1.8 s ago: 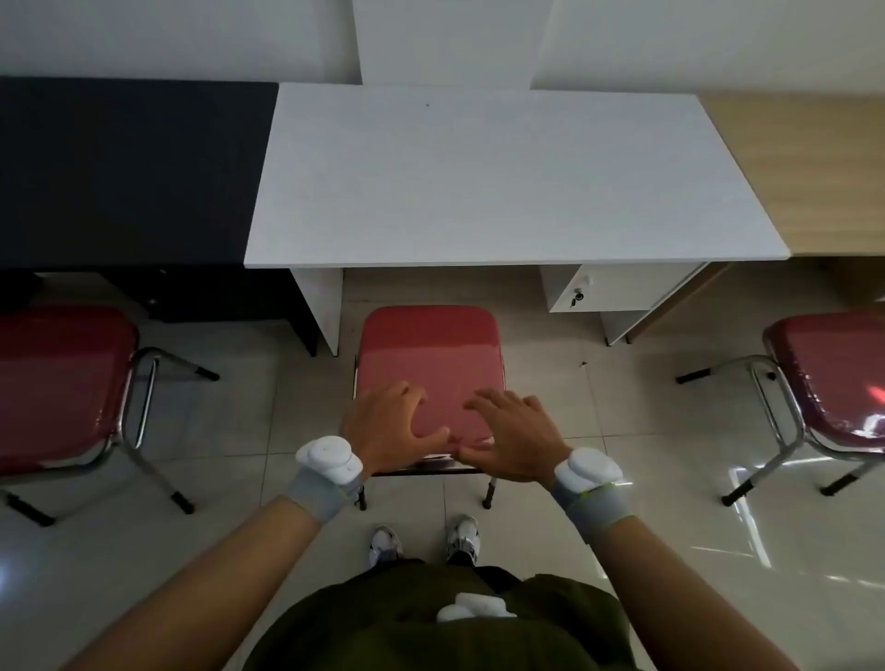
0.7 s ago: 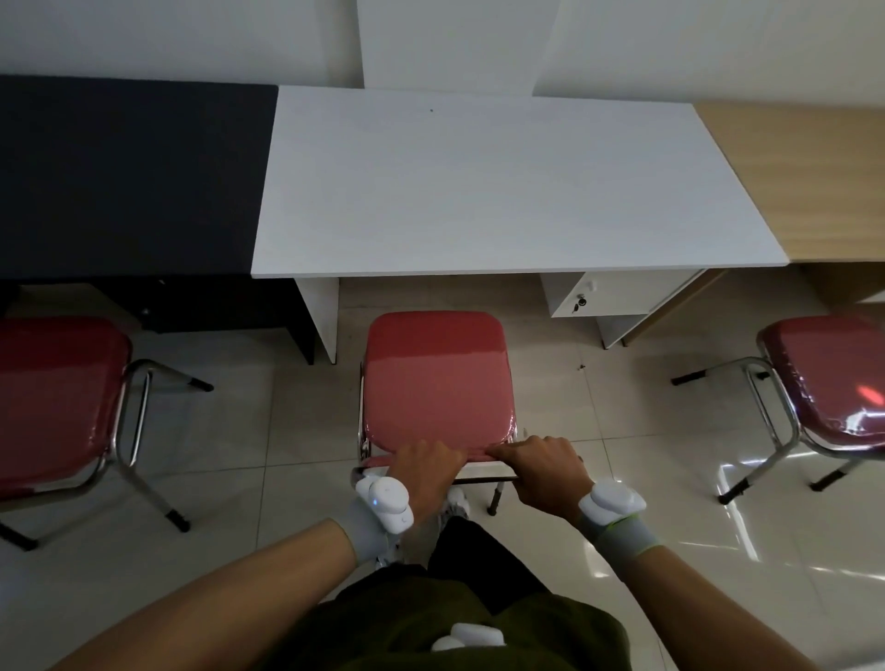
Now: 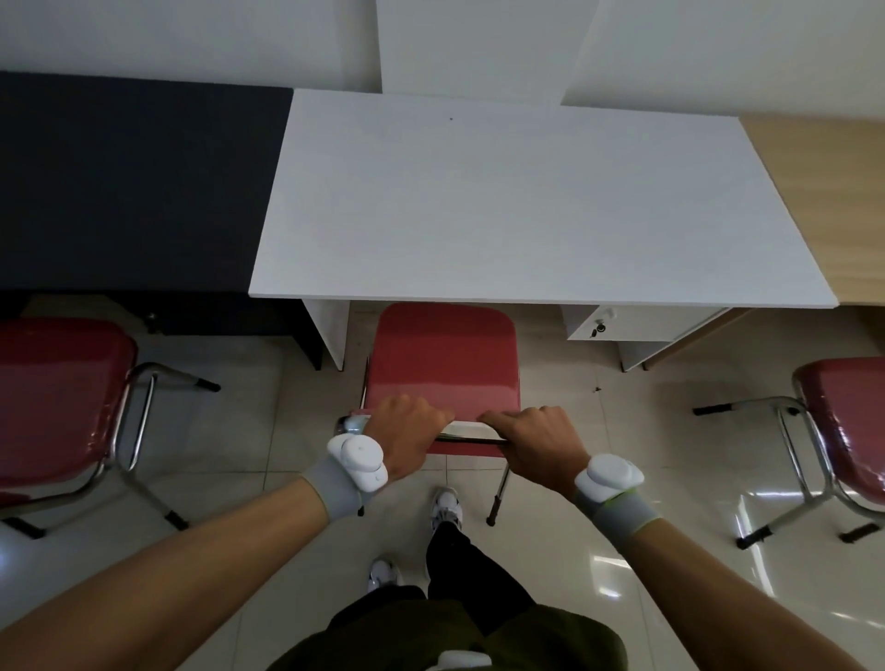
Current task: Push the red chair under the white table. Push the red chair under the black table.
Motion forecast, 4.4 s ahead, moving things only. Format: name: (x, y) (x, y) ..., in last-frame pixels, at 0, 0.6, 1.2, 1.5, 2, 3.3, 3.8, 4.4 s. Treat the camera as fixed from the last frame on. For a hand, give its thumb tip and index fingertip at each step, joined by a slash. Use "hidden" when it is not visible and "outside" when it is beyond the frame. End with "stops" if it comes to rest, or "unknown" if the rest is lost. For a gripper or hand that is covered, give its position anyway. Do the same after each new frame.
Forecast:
red chair with chrome frame: (442, 380) (454, 371) (450, 336) (457, 334) (330, 324) stops
red chair with chrome frame: (62, 401) (62, 401) (62, 401) (62, 401) (62, 401) (62, 401) (62, 401) (15, 416)
left hand: (411, 421)/(441, 414) (439, 448)/(460, 438) (418, 329)/(448, 321) (422, 294)/(454, 287) (471, 297)/(450, 273) outside outside outside
right hand: (495, 432)/(479, 420) (537, 433)/(512, 413) (498, 343)/(490, 328) (499, 309)/(490, 294) (481, 300)/(489, 282) outside outside outside

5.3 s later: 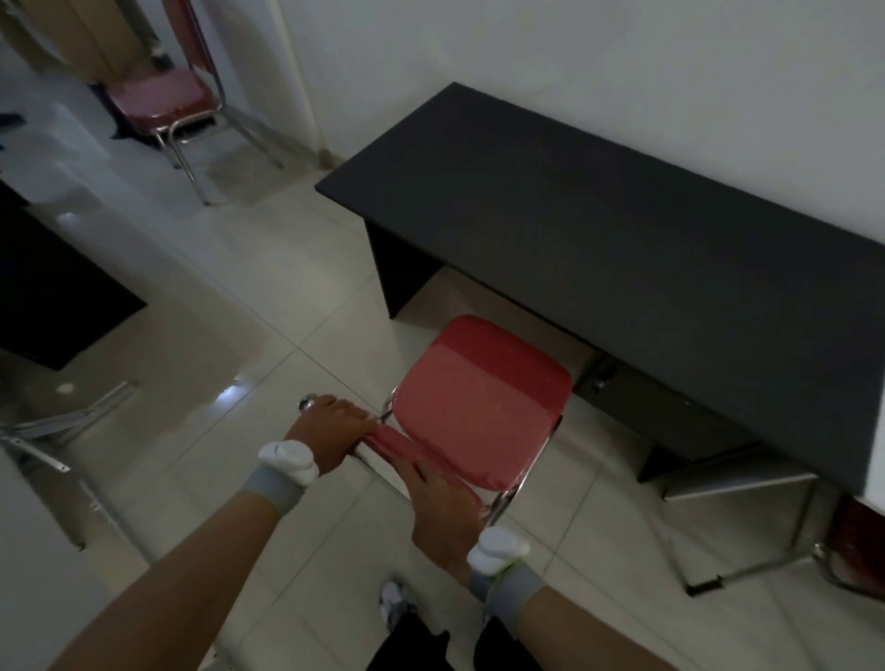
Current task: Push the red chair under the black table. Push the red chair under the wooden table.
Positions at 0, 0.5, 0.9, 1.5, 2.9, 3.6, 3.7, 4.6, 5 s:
red chair with chrome frame: (467, 408) (474, 388) (487, 357) (498, 325) (768, 495) hidden hidden hidden hidden
left hand: (344, 444)/(374, 434) (341, 416)/(365, 410) (383, 373)/(401, 374) (439, 290)/(450, 293) outside unknown
right hand: (424, 509)/(398, 452) (441, 478)/(415, 433) (489, 425)/(463, 387) (518, 332)/(494, 300) outside unknown

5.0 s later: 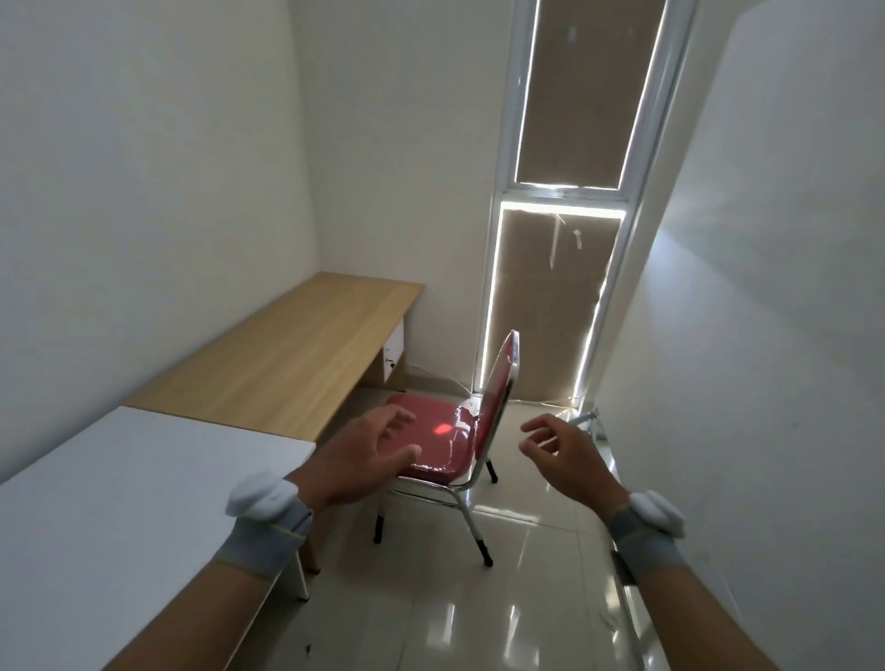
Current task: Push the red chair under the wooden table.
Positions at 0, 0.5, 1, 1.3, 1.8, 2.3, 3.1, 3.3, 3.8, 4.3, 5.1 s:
red chair with chrome frame: (442, 439) (442, 439) (442, 439) (442, 439) (442, 439) (442, 439) (434, 430) (421, 427) (382, 419) (369, 414) (362, 406)
left hand: (421, 448)/(417, 419) (505, 334)/(479, 319) (508, 324)/(502, 317) (513, 314)/(505, 304) (520, 328)/(504, 316) (528, 344)/(504, 335) (517, 368)/(508, 355) (501, 368)/(494, 353) (441, 347)/(438, 334) (414, 345)/(409, 335) (398, 334)/(386, 328)
right hand: (521, 445)/(523, 435) (539, 357)/(544, 350) (528, 343)/(530, 335) (525, 333)/(519, 321) (519, 339)/(502, 322) (515, 344)/(498, 337) (507, 348)/(501, 351) (495, 348)/(491, 349) (446, 342)/(443, 343) (419, 336)/(418, 335) (404, 333)/(398, 329)

